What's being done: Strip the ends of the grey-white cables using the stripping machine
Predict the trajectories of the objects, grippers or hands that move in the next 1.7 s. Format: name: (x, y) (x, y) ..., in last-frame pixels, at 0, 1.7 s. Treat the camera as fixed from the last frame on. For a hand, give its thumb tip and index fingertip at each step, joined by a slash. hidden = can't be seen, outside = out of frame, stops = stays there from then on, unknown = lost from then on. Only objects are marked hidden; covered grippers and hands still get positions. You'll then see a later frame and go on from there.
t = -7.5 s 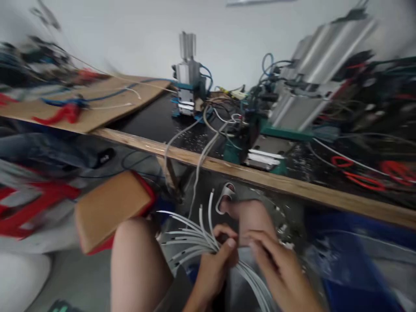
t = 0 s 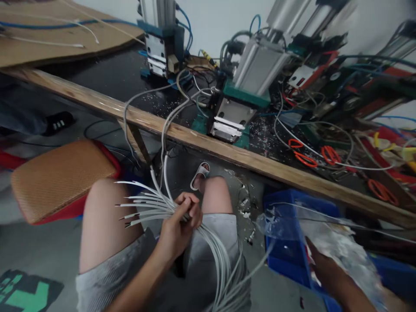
bundle of grey-white cables: (174, 211) (155, 213)
left hand: (192, 194)/(197, 200) (172, 203)/(175, 206)
right hand: (311, 248)/(299, 239) (190, 201)/(187, 207)

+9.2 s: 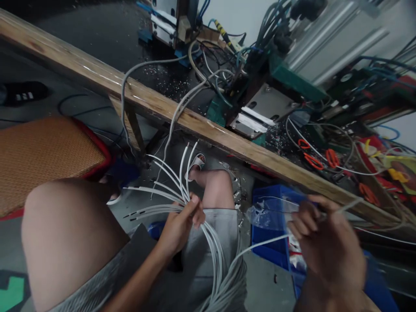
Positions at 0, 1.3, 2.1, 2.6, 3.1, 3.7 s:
bundle of grey-white cables: (185, 205) (178, 213) (176, 215) (181, 212) (183, 219) (178, 211)
single grey-white cable: (292, 234) (215, 219) (205, 209) (211, 219) (214, 225) (213, 234)
left hand: (199, 194)/(200, 206) (208, 214)/(205, 219) (204, 202)/(202, 210) (206, 215)/(202, 219) (205, 221)/(206, 227) (207, 217)/(198, 222)
right hand: (317, 209)/(300, 201) (212, 218)/(212, 230) (207, 208)/(199, 212) (210, 217)/(210, 231) (213, 224)/(214, 237) (221, 236)/(204, 236)

